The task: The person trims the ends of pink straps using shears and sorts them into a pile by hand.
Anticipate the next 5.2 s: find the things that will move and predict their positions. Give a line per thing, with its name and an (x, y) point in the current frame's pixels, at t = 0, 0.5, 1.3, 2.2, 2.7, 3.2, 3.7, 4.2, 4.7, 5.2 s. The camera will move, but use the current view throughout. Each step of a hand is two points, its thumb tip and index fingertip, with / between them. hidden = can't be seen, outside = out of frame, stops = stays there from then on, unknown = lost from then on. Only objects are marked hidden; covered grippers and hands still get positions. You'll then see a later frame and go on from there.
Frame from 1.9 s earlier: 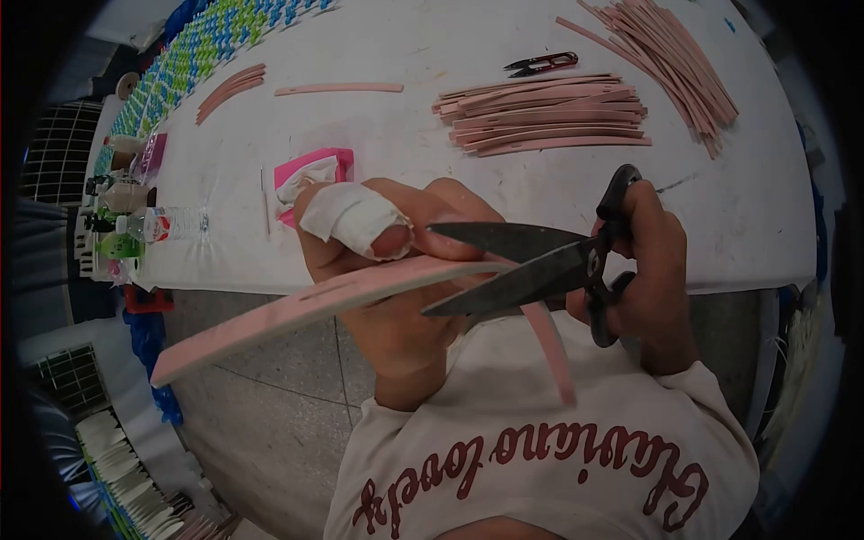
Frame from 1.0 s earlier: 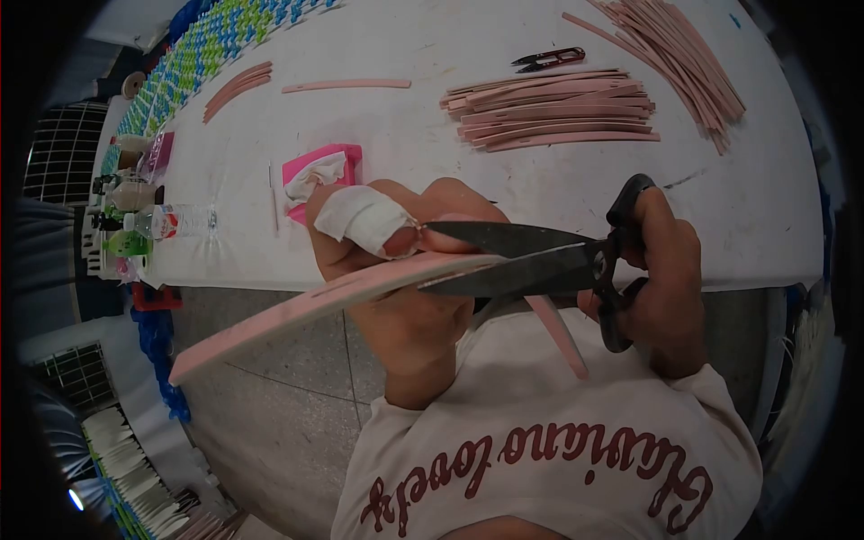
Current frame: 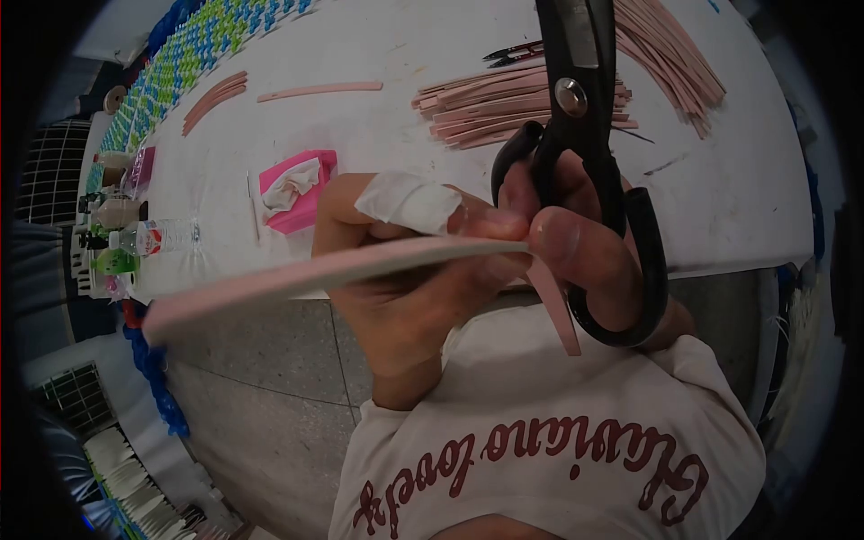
large black shears: (572, 108) (562, 102) (519, 126) (492, 155) (498, 146) (562, 102) (583, 207) (582, 236) (581, 243) (578, 246)
pink strap: (452, 248) (507, 186) (417, 155) (315, 200) (319, 201) (331, 191) (309, 190) (313, 240) (306, 258) (300, 269)
left hand: (508, 263)/(417, 193) (529, 242)/(450, 142) (383, 172)/(337, 133) (218, 203)/(203, 203) (211, 205)/(204, 196) (459, 211)/(424, 154) (425, 216)/(378, 144) (447, 251)/(365, 179) (457, 265)/(364, 183) (456, 267)/(364, 186)
right hand: (525, 231)/(513, 209) (565, 163)/(504, 220) (515, 207)/(489, 238) (484, 237)/(506, 250) (502, 238)/(498, 235) (515, 202)/(516, 198) (550, 234)/(576, 183) (566, 256)/(592, 192) (570, 251)/(595, 200) (572, 250)/(594, 204)

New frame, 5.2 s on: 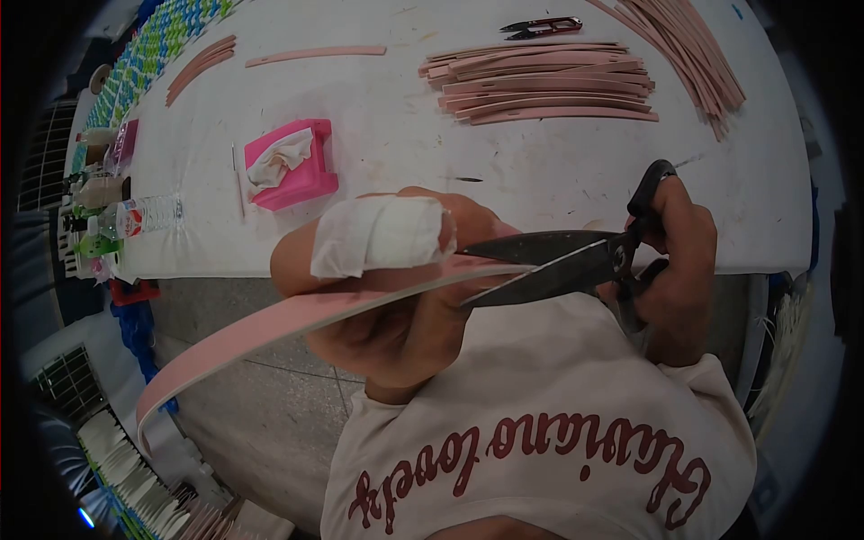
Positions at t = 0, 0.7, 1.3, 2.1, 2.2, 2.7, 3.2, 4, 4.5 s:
large black shears: (613, 255) (609, 257) (605, 253) (655, 167) (664, 146) (654, 127) (649, 121) (601, 113) (614, 110)
pink strap: (304, 310) (298, 319) (296, 282) (337, 226) (366, 216) (349, 150) (350, 96) (403, 97) (408, 109)
left hand: (508, 299)/(402, 196) (501, 303)/(381, 205) (500, 291)/(378, 189) (540, 252)/(483, 181) (559, 249)/(509, 176) (568, 235)/(533, 171) (537, 197)/(489, 144) (534, 213)/(512, 174) (543, 222)/(516, 149)
right hand: (604, 257)/(637, 213) (602, 247)/(638, 217) (605, 243)/(630, 215) (597, 236)/(610, 221) (605, 230)/(599, 221) (608, 229)/(599, 198) (577, 196)/(590, 175) (574, 224)/(571, 201) (578, 212)/(568, 190)

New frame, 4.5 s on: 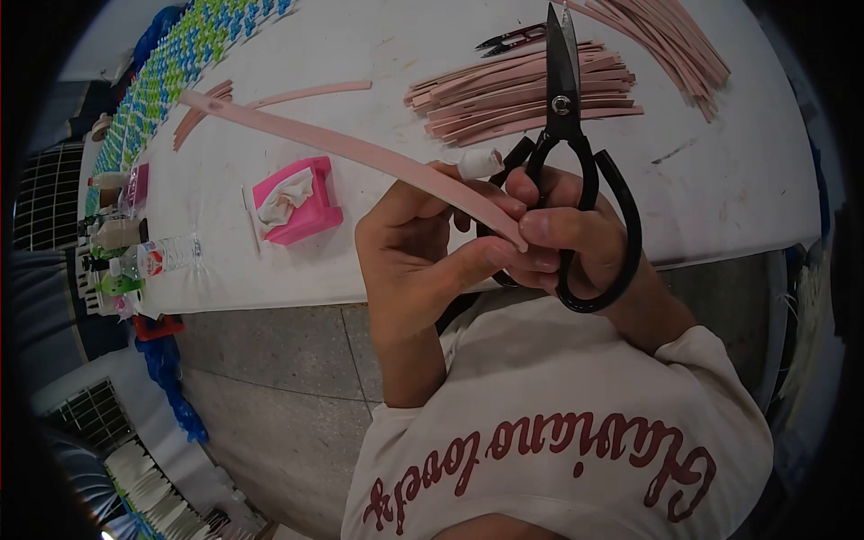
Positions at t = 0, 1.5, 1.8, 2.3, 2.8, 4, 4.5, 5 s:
large black shears: (563, 119) (593, 182) (606, 189) (606, 201) (716, 170) (722, 50) (718, 44) (703, 44)
pink strap: (371, 155) (370, 195) (387, 204) (415, 230) (539, 156) hidden hidden hidden
left hand: (503, 239)/(470, 175) (291, 198)/(293, 140) (275, 199)/(271, 145) (219, 213)/(221, 150) (179, 195)/(183, 149) (573, 73)/(571, 55) (575, 81)/(589, 65) (516, 74)/(533, 59)
right hand: (536, 225)/(532, 203) (583, 272)/(584, 241) (596, 274)/(595, 243) (606, 277)/(604, 249) (689, 228)/(689, 198) (720, 63)/(727, 70) (716, 62)/(724, 66) (670, 61)/(671, 67)

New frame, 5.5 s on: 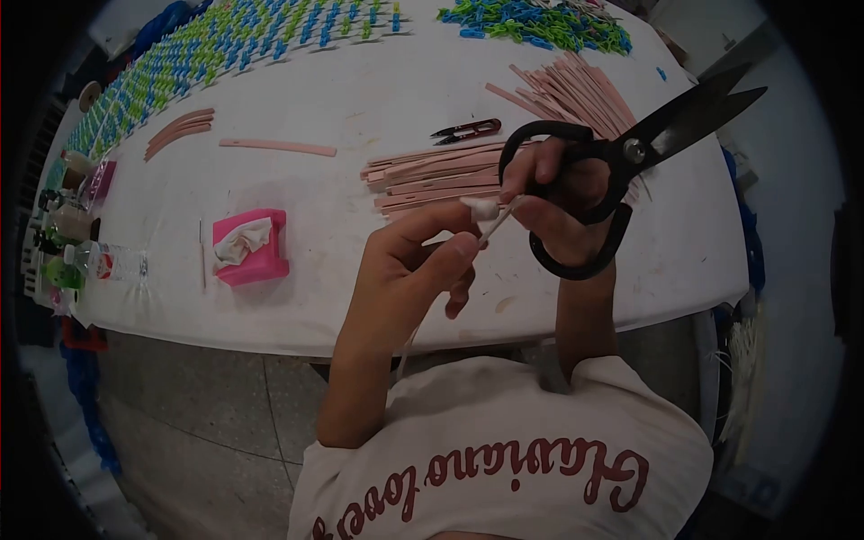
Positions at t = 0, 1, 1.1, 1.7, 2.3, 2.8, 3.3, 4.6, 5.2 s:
large black shears: (628, 155) (549, 197) (538, 191) (570, 183) (591, 169) (635, 153) (637, 160) (448, 303) (446, 308)
pink strap: (452, 270) hidden hidden (436, 291) (440, 286) (438, 300) (452, 308) (310, 326) (302, 340)
left hand: (467, 232)/(474, 220) (465, 230)/(447, 176) (467, 229)/(449, 177) (479, 242)/(454, 177) (477, 248)/(459, 197) (473, 262)/(457, 213) (467, 274)/(465, 217) (314, 327)/(282, 304) (294, 347)/(280, 311)
right hand: (521, 204)/(545, 174) (480, 238)/(492, 209) (477, 234)/(487, 210) (497, 240)/(514, 200) (507, 227)/(527, 192) (541, 203)/(566, 175) (536, 220)/(561, 184) (443, 311)/(450, 263) (445, 305)/(450, 264)

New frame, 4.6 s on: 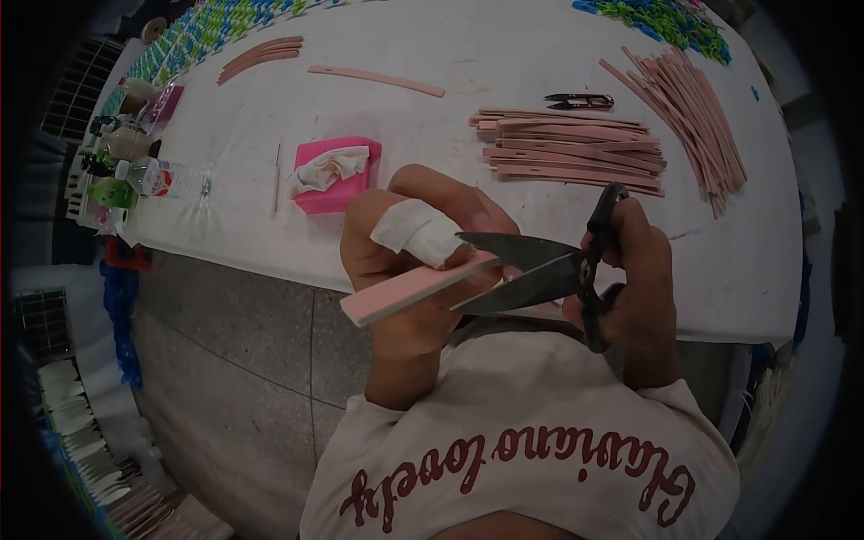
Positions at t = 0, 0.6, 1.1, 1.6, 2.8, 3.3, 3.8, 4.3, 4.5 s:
large black shears: (581, 269) (577, 274) (575, 278) (569, 274) (630, 149) (591, 168) (586, 172) (598, 162) (609, 160)
pink strap: (479, 265) (465, 280) (469, 283) (461, 266) (572, 243) (542, 213) (533, 213) (550, 216) (556, 222)
left hand: (481, 266)/(447, 231) (453, 287)/(437, 239) (451, 298)/(429, 238) (461, 274)/(432, 224) (557, 245)/(531, 201) (519, 198)/(483, 158) (498, 191)/(497, 150) (546, 238)/(535, 186) (545, 240)/(541, 183)
right hand: (569, 277)/(595, 228) (573, 271)/(595, 229) (578, 269)/(598, 235) (579, 265)/(596, 240) (592, 226)/(579, 229) (565, 240)/(559, 247) (566, 251)/(525, 234) (579, 238)/(553, 229) (583, 235)/(561, 230)

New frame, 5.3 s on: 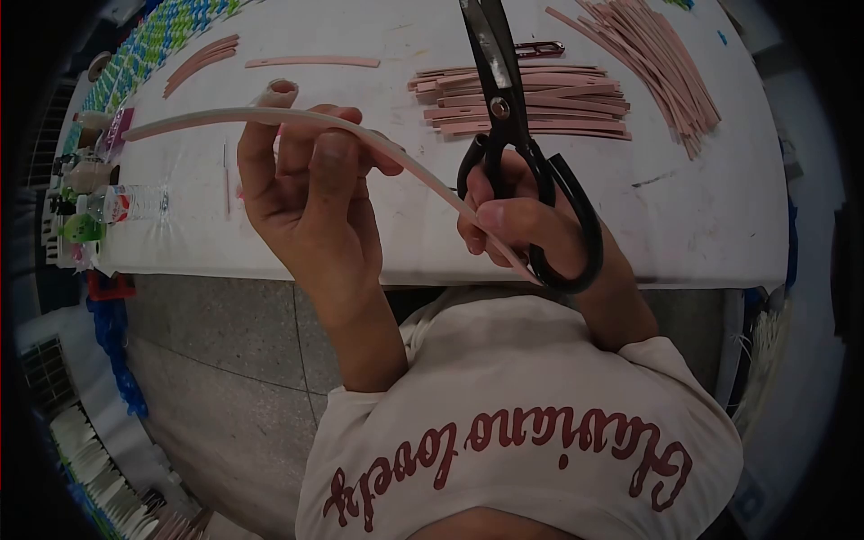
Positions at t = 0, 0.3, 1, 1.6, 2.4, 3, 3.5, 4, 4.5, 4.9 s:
large black shears: (506, 120) (515, 121) (602, 124) (621, 134) (580, 220) (592, 246) (581, 252) (574, 251) stops
pink strap: (358, 132) (357, 137) (359, 141) (438, 156) (396, 152) (370, 244) (359, 276) (347, 269) (342, 256) (344, 252)
left hand: (324, 141)/(280, 85) (350, 145)/(284, 76) (394, 195)/(315, 72) (489, 227)/(414, 70) (443, 229)/(368, 80) (470, 275)/(337, 156) (461, 290)/(272, 234) (439, 294)/(262, 232) (430, 280)/(252, 215) (440, 265)/(254, 210)
right hand: (488, 204)/(486, 214) (493, 214)/(486, 208) (532, 175)/(557, 168) (538, 198)/(559, 182) (564, 232)/(585, 180) (582, 246)/(607, 209) (575, 246)/(600, 212) (565, 246)/(593, 214) stops

